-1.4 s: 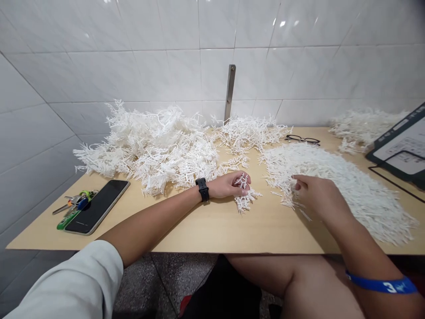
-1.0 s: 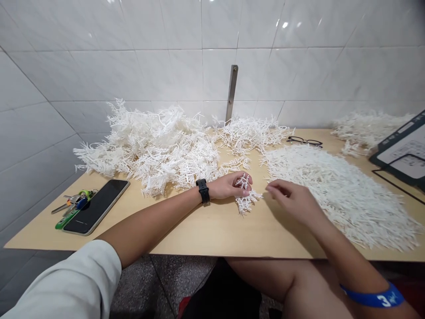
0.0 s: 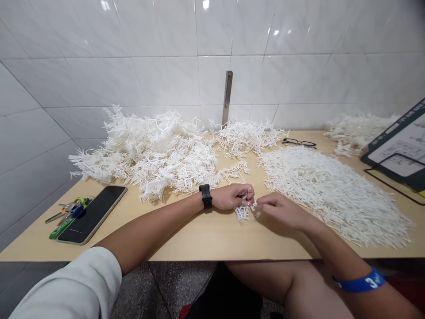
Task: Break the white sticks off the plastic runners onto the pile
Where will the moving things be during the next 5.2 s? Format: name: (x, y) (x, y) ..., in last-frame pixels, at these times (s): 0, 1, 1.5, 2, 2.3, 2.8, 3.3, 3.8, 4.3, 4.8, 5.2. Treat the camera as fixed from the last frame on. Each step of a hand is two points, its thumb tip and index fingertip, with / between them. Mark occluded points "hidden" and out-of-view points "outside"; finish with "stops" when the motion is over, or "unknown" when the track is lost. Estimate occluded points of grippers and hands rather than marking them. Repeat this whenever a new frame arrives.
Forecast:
white branched plastic runner: (244, 206) (247, 199) (247, 202) (247, 205) (253, 208) (253, 200) (244, 190) (247, 201) (248, 207) (248, 196) (250, 194)
left hand: (255, 208)/(246, 199) (255, 200)/(255, 191) (254, 199)/(239, 201) (254, 207)/(245, 207) (261, 209)/(252, 212) (260, 197)/(253, 202) (246, 181)/(237, 187) (254, 195)/(241, 201) (255, 206)/(240, 209) (252, 188)/(245, 196) (254, 191)/(247, 193)
right hand: (258, 207)/(275, 214) (252, 194)/(261, 207) (298, 177)/(300, 189) (247, 200)/(256, 212) (259, 201)/(276, 210) (257, 186)/(271, 198) (284, 178)/(280, 179) (245, 199)/(255, 211) (291, 172)/(302, 187) (270, 183)/(265, 189) (254, 187)/(258, 201)

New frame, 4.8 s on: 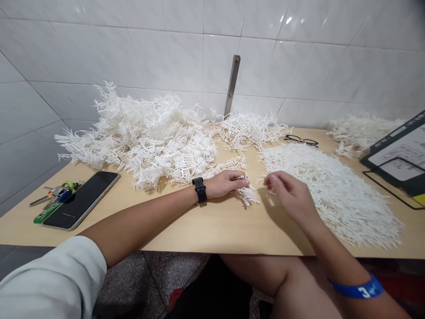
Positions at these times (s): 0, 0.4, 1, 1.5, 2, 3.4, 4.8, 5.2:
white branched plastic runner: (247, 191) (249, 189) (245, 188) (243, 189) (243, 181) (236, 186) (236, 193) (237, 191)
left hand: (253, 182)/(244, 190) (254, 185)/(246, 187) (251, 179)/(242, 183) (249, 173)/(240, 179) (249, 175)/(239, 180) (242, 168)/(234, 177) (250, 172)/(243, 179) (251, 174)/(243, 181)
right hand: (271, 178)/(265, 184) (255, 181)/(257, 196) (238, 192)/(241, 194) (241, 180)/(250, 198) (248, 188)/(248, 186) (243, 197)/(254, 209) (236, 192)/(247, 204) (233, 191)/(247, 204)

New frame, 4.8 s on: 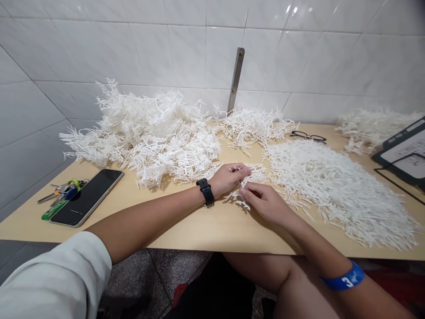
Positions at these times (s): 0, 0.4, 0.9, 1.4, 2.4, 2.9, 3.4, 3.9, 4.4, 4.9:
white branched plastic runner: (240, 191) (241, 189) (238, 190) (244, 183) (243, 190) (244, 187) (243, 188) (247, 191) (246, 191) (244, 188)
left hand: (256, 170)/(248, 177) (256, 172)/(248, 179) (246, 165)/(239, 170) (252, 169)/(241, 180) (248, 172)/(242, 179) (254, 173)/(242, 182) (256, 176)/(245, 184) (259, 180)/(248, 187) (256, 176)/(248, 186) (250, 172)/(246, 182)
right hand: (241, 191)/(252, 203) (237, 189)/(252, 203) (233, 209)/(249, 227) (293, 178)/(290, 160) (244, 204)/(262, 222) (271, 185)/(272, 188) (246, 192)/(255, 209) (250, 191)/(260, 205) (248, 196)/(262, 213) (246, 192)/(262, 207)

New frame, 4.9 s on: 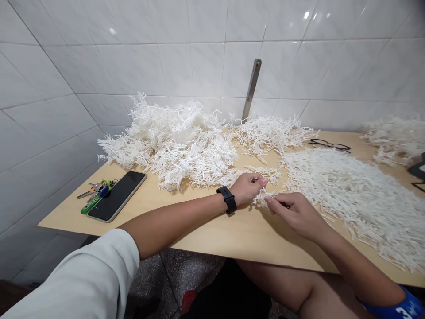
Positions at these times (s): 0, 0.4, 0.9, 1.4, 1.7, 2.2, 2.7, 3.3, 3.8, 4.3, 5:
white branched plastic runner: (262, 195) (259, 197) (259, 195) (263, 194) (264, 195) (265, 199) (257, 192) (265, 195) (247, 189) (271, 192) (255, 190)
white tangled plastic runner: hidden hidden (274, 171) (274, 171) (274, 171) (274, 171) (274, 171) (274, 171) (274, 171) (274, 171) (299, 171)
left hand: (269, 180)/(264, 189) (266, 176)/(260, 186) (269, 176)/(261, 185) (272, 178)/(263, 187) (273, 178)/(263, 189) (273, 183)/(264, 192) (263, 172)/(257, 181) (274, 179)/(263, 188) (256, 168)/(252, 178) (271, 170)/(268, 169) (257, 179)/(270, 163)
right hand: (265, 199)/(282, 216) (258, 208)/(275, 231) (302, 185)/(297, 195) (305, 188)/(302, 197) (303, 186)/(296, 179) (273, 196)/(283, 215) (281, 195)/(277, 204) (272, 193)/(272, 200) (271, 217)/(276, 235) (308, 188)/(299, 175) (306, 173)/(305, 174)

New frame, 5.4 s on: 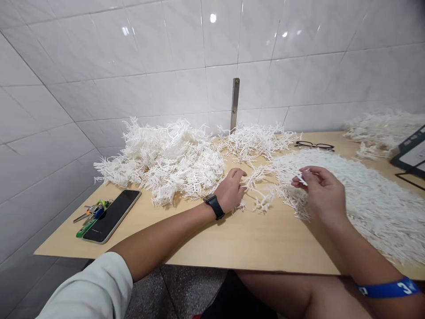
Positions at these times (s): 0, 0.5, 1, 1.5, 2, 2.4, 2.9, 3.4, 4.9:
white branched plastic runner: (242, 199) (234, 189) (239, 188) (244, 196) (246, 205) (249, 209) (248, 206) (249, 210) (243, 210)
white tangled plastic runner: (269, 183) (281, 172) hidden hidden hidden hidden hidden hidden hidden
left hand: (244, 186)/(248, 178) (236, 162)/(243, 176) (231, 160)/(249, 158) (256, 188)/(253, 185) (259, 200)/(256, 199) (254, 203)/(252, 206) (258, 206)/(254, 201) (251, 211)/(257, 209) (259, 205)/(256, 205)
right hand: (303, 171)/(303, 172) (290, 173)/(286, 168) (250, 199)/(247, 195) (260, 195)/(262, 203) (259, 199)/(264, 211) (274, 204)/(282, 216) (280, 193)/(276, 194) (262, 214)/(269, 221) (254, 205)/(264, 217)

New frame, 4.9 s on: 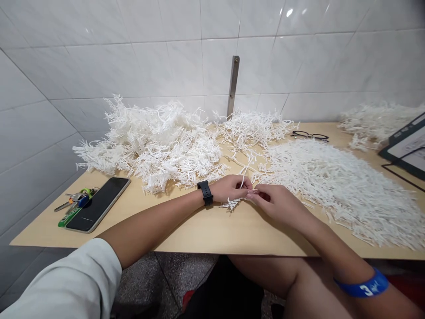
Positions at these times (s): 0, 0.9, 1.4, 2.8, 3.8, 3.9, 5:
white branched plastic runner: (238, 198) (243, 191) (242, 189) (241, 184) (237, 182) (238, 184) (254, 191)
left hand: (254, 193)/(250, 194) (254, 189)/(249, 185) (257, 188)/(250, 183) (255, 181)/(251, 175) (251, 166)/(245, 178) (250, 166)/(247, 181) (258, 186)/(243, 189)
right hand: (249, 194)/(259, 205) (264, 194)/(259, 196) (255, 187)/(255, 183) (249, 187)/(251, 189) (273, 182)/(272, 182) (259, 183)/(264, 201) (256, 182)/(261, 197)

